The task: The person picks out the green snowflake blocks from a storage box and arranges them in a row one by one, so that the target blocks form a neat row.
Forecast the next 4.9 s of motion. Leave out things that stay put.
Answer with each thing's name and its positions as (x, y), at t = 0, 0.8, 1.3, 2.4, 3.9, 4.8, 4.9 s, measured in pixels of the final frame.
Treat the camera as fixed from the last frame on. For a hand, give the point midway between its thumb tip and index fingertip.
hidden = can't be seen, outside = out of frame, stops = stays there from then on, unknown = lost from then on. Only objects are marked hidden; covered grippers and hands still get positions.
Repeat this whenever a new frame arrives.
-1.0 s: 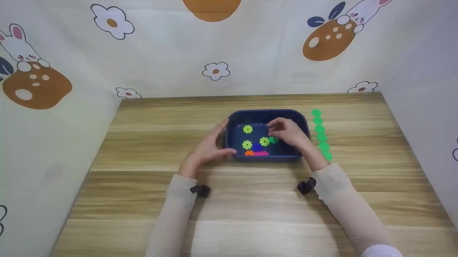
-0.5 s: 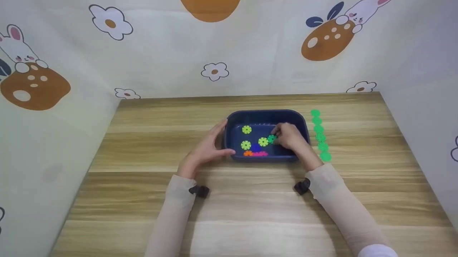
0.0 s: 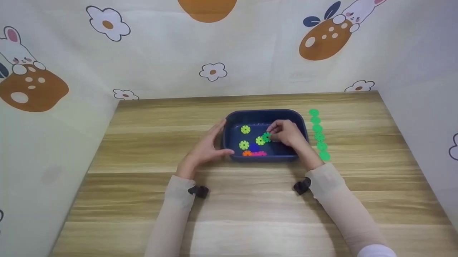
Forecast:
green snowflake block: (266, 137) (269, 126) (281, 116) (313, 122) (328, 165) stops
right hand: (266, 137) (270, 126) (282, 115) (314, 121) (330, 163) stops

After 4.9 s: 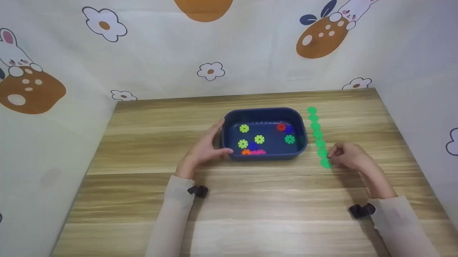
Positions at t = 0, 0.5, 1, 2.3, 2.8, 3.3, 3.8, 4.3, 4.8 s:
green snowflake block: (290, 139) (290, 139) (290, 139) (269, 139) (269, 137) (268, 137) (274, 112) (307, 87) (313, 95)
right hand: (327, 162) (323, 139) (293, 127) (260, 132) (265, 139) (266, 139) (275, 112) (306, 89) (314, 97)

